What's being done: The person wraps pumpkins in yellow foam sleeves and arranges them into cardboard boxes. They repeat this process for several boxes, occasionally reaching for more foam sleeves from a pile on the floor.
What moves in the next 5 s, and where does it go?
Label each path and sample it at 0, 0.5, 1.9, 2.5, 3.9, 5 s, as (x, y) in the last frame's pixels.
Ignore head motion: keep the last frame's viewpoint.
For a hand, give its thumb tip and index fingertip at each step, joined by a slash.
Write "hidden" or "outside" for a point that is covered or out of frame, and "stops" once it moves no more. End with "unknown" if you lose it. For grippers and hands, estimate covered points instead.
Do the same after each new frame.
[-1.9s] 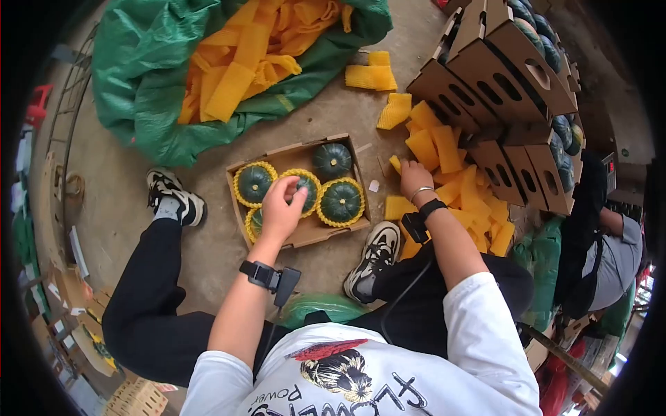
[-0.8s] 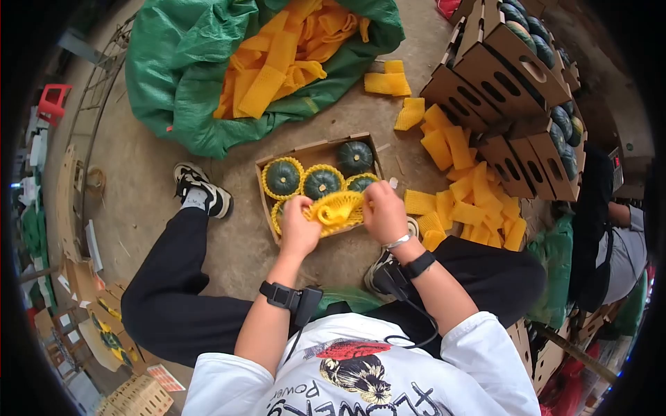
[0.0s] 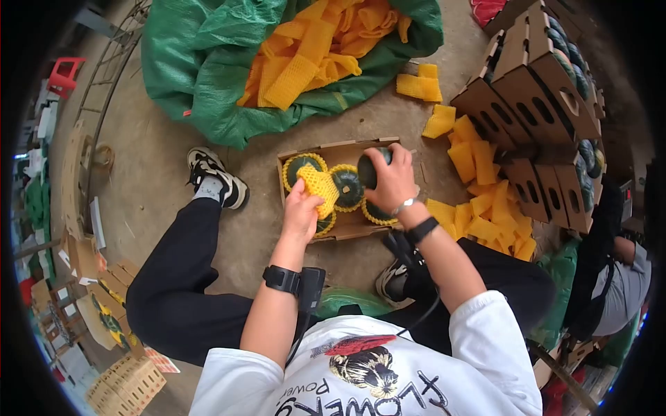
dark green pumpkin: (375, 167) (373, 256) (358, 160) (389, 159) (382, 163) (382, 163)
yellow foam sleeve: (318, 190) (359, 226) (362, 160) (393, 162) (381, 164) (381, 164)
yellow foam sleeve: (440, 213) (440, 213) (440, 213) (440, 213) (365, 283) (341, 220)
left hand: (323, 195)/(319, 172) (352, 277)/(371, 229) (362, 166)/(363, 145) (399, 172)/(389, 139) (372, 276)/(377, 253) (346, 230)/(342, 209)
right hand: (370, 188)/(368, 154) (381, 230)/(370, 225) (381, 178)/(383, 179) (381, 201)/(386, 191) (380, 289)/(378, 272) (356, 227)/(358, 222)

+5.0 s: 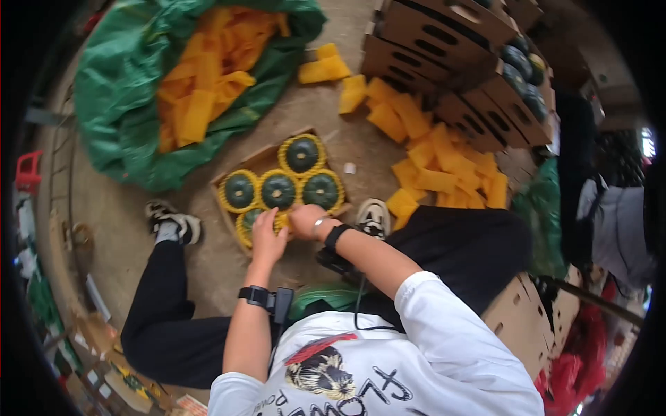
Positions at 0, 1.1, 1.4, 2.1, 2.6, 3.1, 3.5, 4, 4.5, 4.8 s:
yellow foam sleeve: hidden (307, 289) (303, 244) (281, 184) (272, 162) (262, 168) (262, 168) hidden hidden hidden
open cardboard box: (450, 12) (450, 12) (450, 12) (450, 12) outside outside (383, 62) (275, 167) (283, 195) (276, 198)
green and yellow pumpkin: outside outside outside outside outside outside (323, 63) (223, 184) (236, 207) (228, 210)
dark green pumpkin: hidden outside outside outside outside (508, 4) (464, 81) (327, 181) (304, 209) (304, 209)
dark green pumpkin: hidden outside outside outside outside outside (438, 28) (318, 126) (304, 163) (304, 163)
dark green pumpkin: hidden outside outside outside outside outside (385, 35) (270, 152) (265, 186) (265, 186)
dark green pumpkin: hidden outside outside outside outside outside (411, 97) (279, 206) (267, 227) (267, 227)
yellow foam sleeve: (402, 204) (402, 204) (402, 204) (402, 204) (402, 204) (402, 204) (402, 204) (395, 203) (388, 202) (382, 190)
left hand: (286, 229)/(276, 211) (314, 262)/(316, 250) (293, 243)/(293, 235) (271, 194)/(272, 181) (265, 170)/(268, 158) (332, 130)/(329, 113) (326, 112)/(339, 99) (226, 222)/(226, 215) (237, 237)/(228, 220) (238, 224)/(209, 206)
right hand: (296, 224)/(298, 218) (321, 282)/(316, 271) (318, 236)/(318, 226) (292, 193)/(298, 179) (491, 31)/(487, 9) (435, 34)/(444, 32) (505, 58)/(508, 48) (376, 156)/(368, 153) (393, 203)/(392, 189) (376, 171)/(378, 159)

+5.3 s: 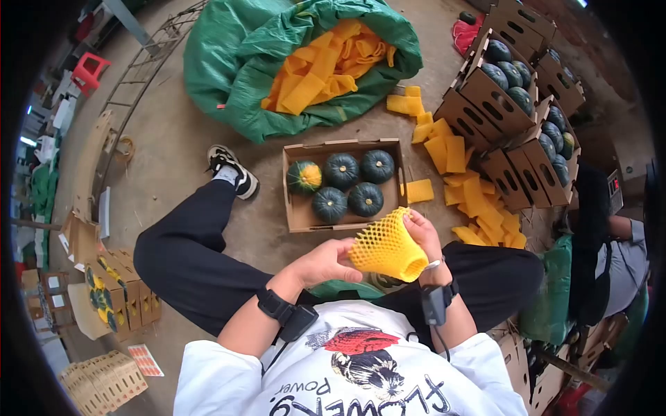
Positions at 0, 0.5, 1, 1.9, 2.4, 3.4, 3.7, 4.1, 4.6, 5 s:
dark green pumpkin: (365, 199) (365, 196) (351, 211) (370, 215) (367, 201) (393, 192) stops
dark green pumpkin: (377, 165) (377, 165) (377, 165) (377, 165) (377, 165) (377, 165) (377, 165) (377, 165) (379, 159) (348, 169)
yellow foam sleeve: (388, 248) (331, 203) (331, 213) (376, 214) (372, 200) (399, 188) (391, 189) stops
yellow foam sleeve: (418, 191) (418, 191) (418, 191) (418, 191) (418, 191) (413, 186) (431, 170) (397, 215) (330, 186) (338, 161)
left hand: (365, 269)/(371, 256) (333, 209)/(336, 198) (343, 212)/(343, 189) (375, 210)/(370, 187) (370, 201)/(364, 179) (396, 210)/(400, 184) (371, 191)/(362, 166) (372, 231)/(374, 226) (340, 186)/(339, 179) (351, 176)/(346, 157)
right hand: (389, 229)/(381, 224) (358, 211)/(362, 188) (360, 208)/(353, 184) (389, 205)/(374, 183) (390, 214)/(393, 196) (415, 191)/(412, 182) (436, 162)/(435, 147) (405, 195)/(396, 193) (367, 179)/(373, 167) (355, 187)/(351, 149)

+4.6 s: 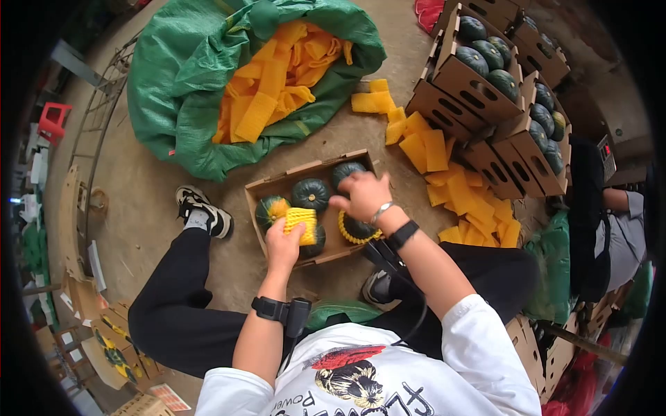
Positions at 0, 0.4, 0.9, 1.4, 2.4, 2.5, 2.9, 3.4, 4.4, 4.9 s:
dark green pumpkin: (350, 177) (316, 203) (329, 240) (336, 214) (350, 180) stops
dark green pumpkin: (310, 196) (310, 196) (310, 196) (310, 196) (310, 196) (310, 196) (310, 196) (310, 196) (339, 275) (334, 262)
yellow foam sleeve: (300, 226) (301, 205) (328, 247) (345, 215) (350, 181) stops
yellow foam sleeve: hidden hidden hidden hidden (430, 188) (404, 204) (339, 292) (289, 247) (321, 261) (335, 267)
left hand: (309, 227)/(307, 216) (316, 225)/(309, 197) (325, 261)/(316, 224) (352, 240)/(349, 201) (337, 231)/(329, 211) (354, 252)/(341, 219) (333, 281)/(328, 279) (288, 249)/(289, 240) (323, 300)/(331, 255) (338, 283)/(318, 239)
right hand: (338, 210)/(343, 194) (325, 229)/(312, 192) (357, 224)/(351, 222) (365, 202)/(351, 197) (431, 178)/(435, 171) (401, 192)/(402, 187) (347, 277)/(339, 270) (317, 239)/(319, 229) (347, 240)/(334, 243) (353, 230)/(327, 234)

